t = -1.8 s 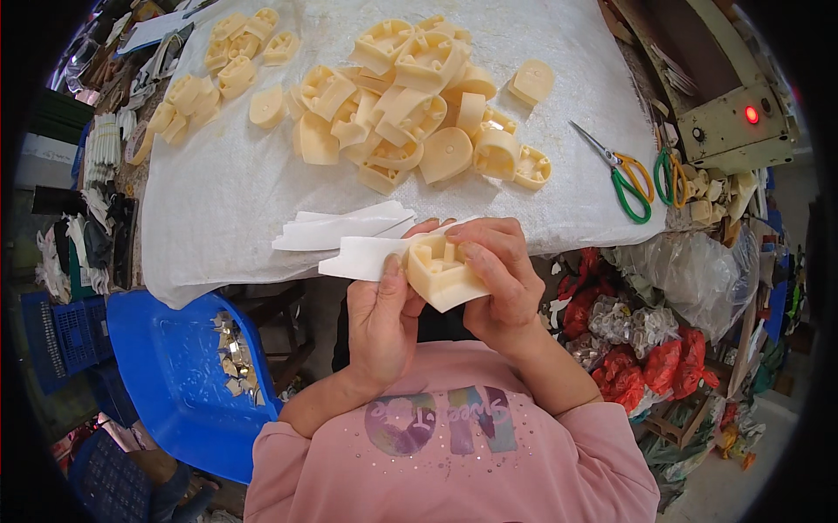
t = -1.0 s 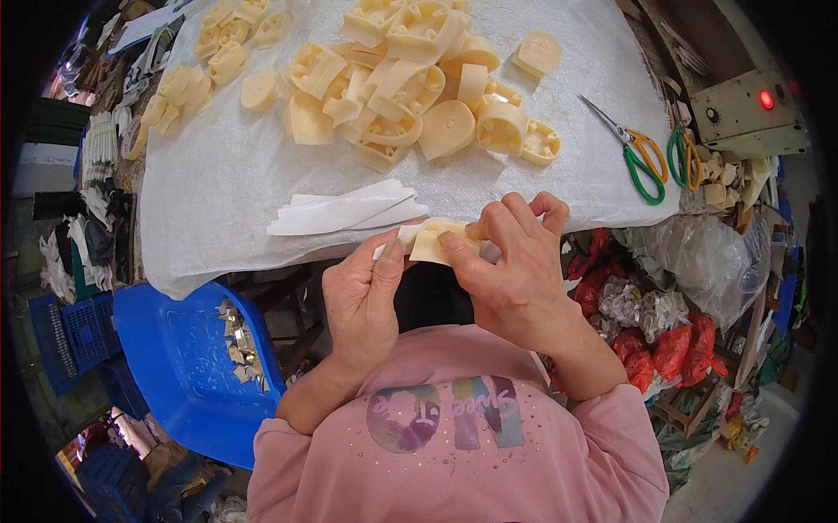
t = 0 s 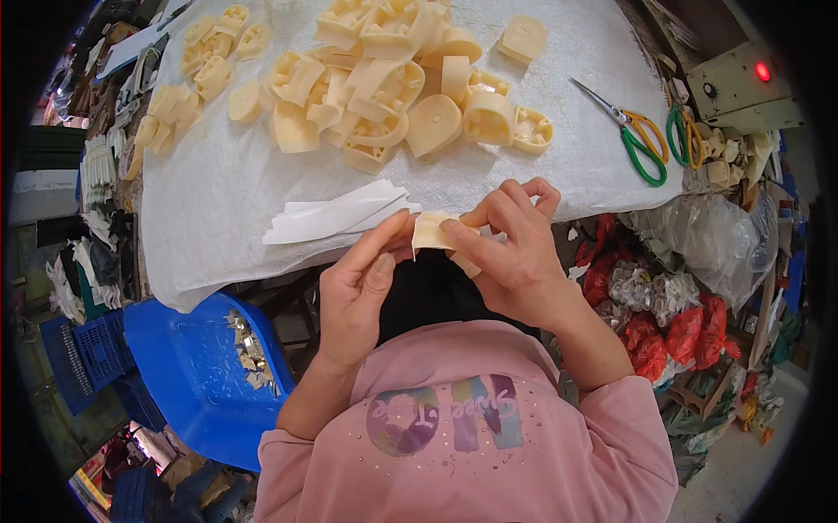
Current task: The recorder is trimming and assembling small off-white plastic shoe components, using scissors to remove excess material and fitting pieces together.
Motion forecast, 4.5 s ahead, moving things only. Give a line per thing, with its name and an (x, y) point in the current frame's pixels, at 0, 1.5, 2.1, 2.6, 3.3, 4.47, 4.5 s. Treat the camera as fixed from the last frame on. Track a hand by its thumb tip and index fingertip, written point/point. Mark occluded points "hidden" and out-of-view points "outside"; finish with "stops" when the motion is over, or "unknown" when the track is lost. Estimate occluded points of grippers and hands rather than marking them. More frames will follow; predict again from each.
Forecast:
off-white plastic shoe heel: (435, 231) (462, 272) (409, 235) (457, 256) (448, 241) (453, 259) (454, 259)
white-backed gold covering strip: (414, 238) (451, 248) (433, 188) (476, 233) (467, 237) stops
left hand: (388, 258)/(406, 217) (450, 262)/(434, 267) (405, 263)/(405, 260) (450, 286)/(445, 281) (431, 267)/(433, 263) (445, 263)/(427, 253) (445, 263)/(426, 252)
right hand: (469, 254)/(443, 235) (490, 278)/(454, 262) (497, 266)/(492, 239) (521, 239)/(495, 227) (491, 244)/(458, 231) (468, 244)/(465, 228) (468, 243)/(466, 228)

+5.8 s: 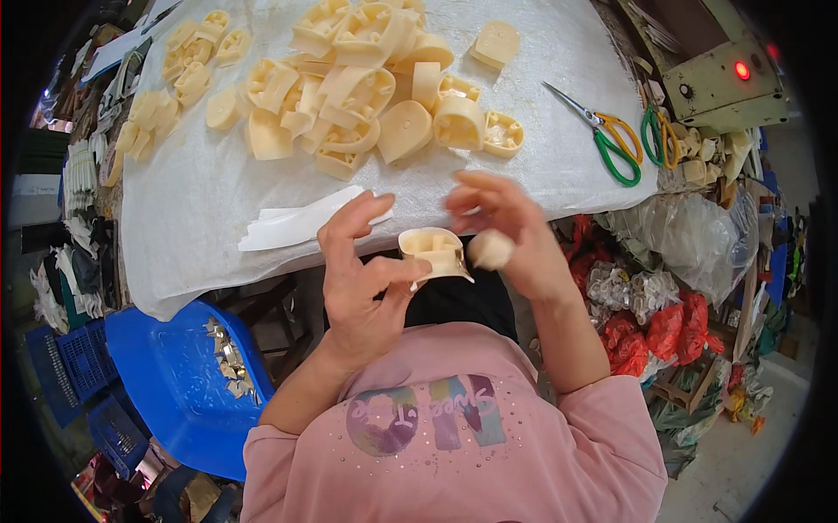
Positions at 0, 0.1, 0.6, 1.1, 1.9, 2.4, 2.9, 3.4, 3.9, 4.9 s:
off-white plastic shoe heel: (433, 255) (437, 259) (418, 259) (410, 266) (428, 288) (400, 250) (406, 253) (397, 251) (421, 245) (418, 258)
white-backed gold covering strip: (431, 231) (432, 226) (415, 225) (410, 238) (402, 224) (397, 216) (391, 221) (373, 235) (418, 228) (414, 228)
left hand: (425, 273)/(418, 266) (424, 289)/(426, 279) (403, 248)/(417, 196) (392, 247)/(408, 202) (403, 240)/(415, 191) (371, 219)/(380, 178) (377, 234)/(390, 206) (400, 272)/(377, 199) (466, 296)/(395, 194) (428, 268)/(405, 218)
right hand: (463, 251)/(452, 183) (448, 278)/(435, 181) (417, 294)/(440, 194) (414, 307)/(433, 200) (412, 257)/(405, 253) (409, 265)/(400, 203) (423, 252)/(407, 206) (399, 288)/(389, 217) (420, 259)/(410, 205) (441, 230)/(410, 227)

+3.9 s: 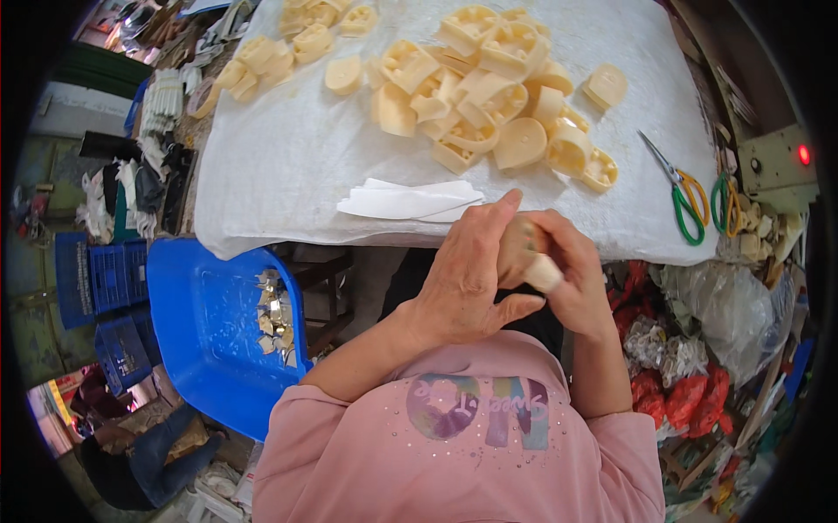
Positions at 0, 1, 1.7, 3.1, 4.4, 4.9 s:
off-white plastic shoe heel: (520, 251) (510, 263) (507, 246) (525, 266) (510, 267) (512, 277)
white-backed gold covering strip: (521, 235) (513, 236) (523, 217) (505, 248) (511, 237) (499, 267)
left hand: (544, 308)/(516, 199) (512, 276)/(511, 224) (507, 252)/(513, 209) (515, 277)/(518, 270) (485, 276)/(500, 278) (486, 282)/(501, 284)
right hand: (515, 264)/(516, 214) (536, 244)/(510, 234) (525, 242)/(522, 200) (528, 232)/(509, 238) (533, 284)/(521, 241) (532, 295)/(526, 274)

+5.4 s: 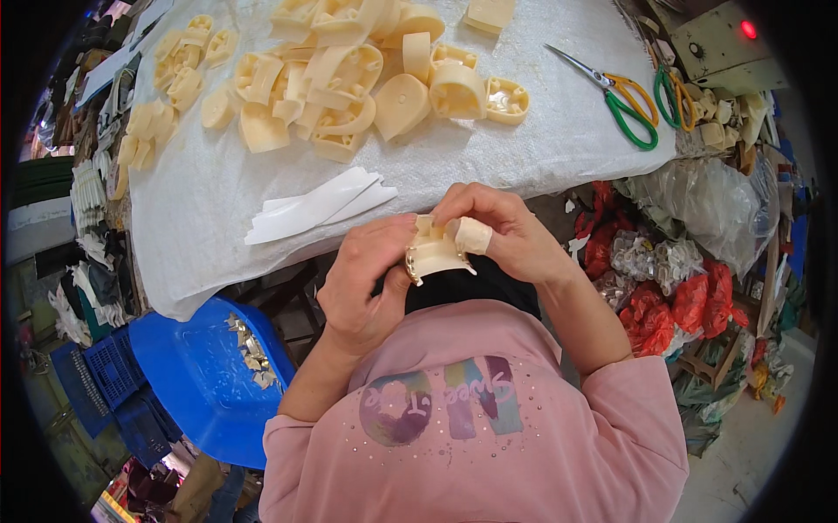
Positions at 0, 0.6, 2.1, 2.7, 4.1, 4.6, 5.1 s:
off-white plastic shoe heel: (433, 251) (276, 287) hidden hidden hidden hidden hidden
white-backed gold covering strip: (412, 261) (276, 275) hidden hidden hidden hidden hidden
off-white plastic shoe heel: (505, 101) (505, 101) (505, 101) (505, 101) (410, 245) (410, 235) (406, 217)
white-backed gold covering strip: (312, 205) (312, 205) (291, 188) (359, 202) (337, 217) (336, 226) (343, 209)
left hand: (412, 251)/(408, 238) (261, 295)/(253, 282) (291, 226)/(270, 200) (338, 190)/(371, 162) (332, 221)/(373, 170) (337, 228)/(375, 173) (328, 227)/(367, 174)
right hand: (448, 231)/(441, 232) (402, 217)/(383, 196) (339, 210)/(315, 193) (406, 257)/(378, 218) (439, 220)/(444, 215) (440, 214)/(445, 207) (436, 211)/(444, 204)

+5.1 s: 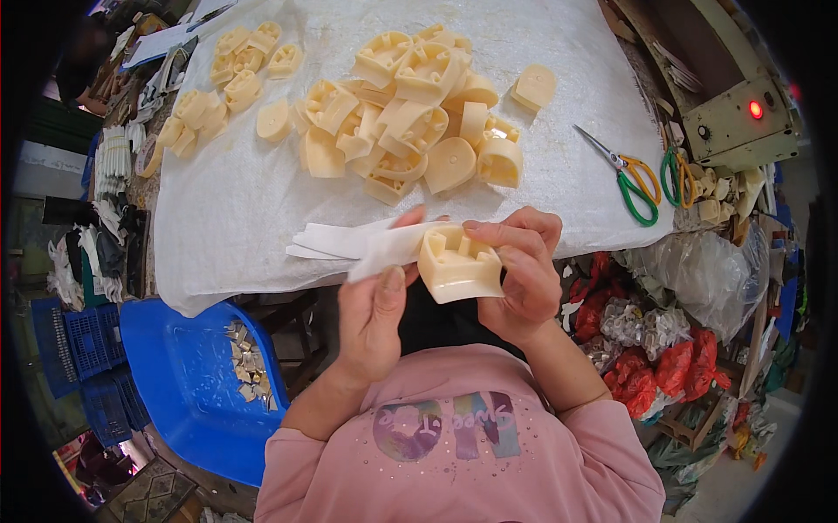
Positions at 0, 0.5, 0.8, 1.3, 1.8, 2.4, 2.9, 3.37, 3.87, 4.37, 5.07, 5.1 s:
off-white plastic shoe heel: (460, 263) (445, 259) (452, 263) (448, 274) (447, 285) (448, 286) (459, 308) (421, 261) (464, 292) (477, 291) (474, 306) (474, 307)
white-backed gold covering strip: (399, 246) (418, 258) (420, 271) (423, 286) (429, 285) (431, 279) (445, 261) (457, 244) (486, 274) (490, 281) (486, 315) (486, 315)
left hand: (389, 259)/(422, 220) (408, 270)/(416, 249) (415, 273)/(423, 249) (417, 280)/(428, 241) (442, 282)/(467, 261) (435, 292)/(429, 281) (455, 294)/(434, 292) (409, 285)/(415, 283) (447, 322)/(449, 320) (459, 319)/(461, 330) (453, 329)/(453, 329) (452, 327)/(453, 327)
right hand: (473, 262)/(490, 257) (479, 282)/(452, 265) (471, 290)/(459, 281) (469, 288)/(453, 276) (472, 307)/(456, 294) (466, 301)/(457, 281) (479, 318)/(454, 299) (466, 321)/(463, 284) (521, 279)/(500, 269) (504, 296)/(484, 272) (482, 330)/(461, 267) (478, 328)/(458, 268)

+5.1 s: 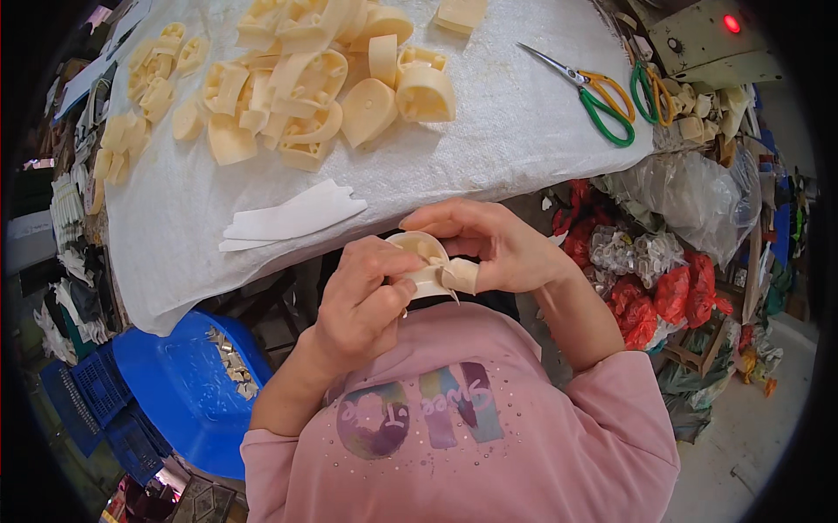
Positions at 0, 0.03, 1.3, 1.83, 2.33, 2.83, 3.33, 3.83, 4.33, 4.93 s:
off-white plastic shoe heel: (422, 263) (421, 263) (436, 265) (430, 208) (399, 236) (397, 251) (415, 262) (396, 242) (393, 247) (399, 221)
white-backed gold covering strip: (443, 268) (442, 268) hidden (427, 170) (393, 204) (385, 219) (430, 288) (389, 208) (359, 226) (397, 203)
left hand: (408, 289)/(405, 292) (408, 288)/(405, 290) (417, 243)/(402, 240) (427, 287)/(424, 236) (383, 229)/(390, 178) (375, 230)/(388, 176) (380, 224)/(390, 173) (358, 212)/(368, 178) (373, 209)/(373, 201) (425, 269)/(345, 168)
right hand: (439, 287)/(405, 218) (435, 286)/(402, 219) (437, 245)/(444, 240) (436, 241)/(445, 145) (402, 270)/(405, 178) (409, 280)/(401, 194) (396, 224)/(379, 216) (402, 233)/(388, 178) (405, 240)/(385, 202) (399, 238)/(395, 187)

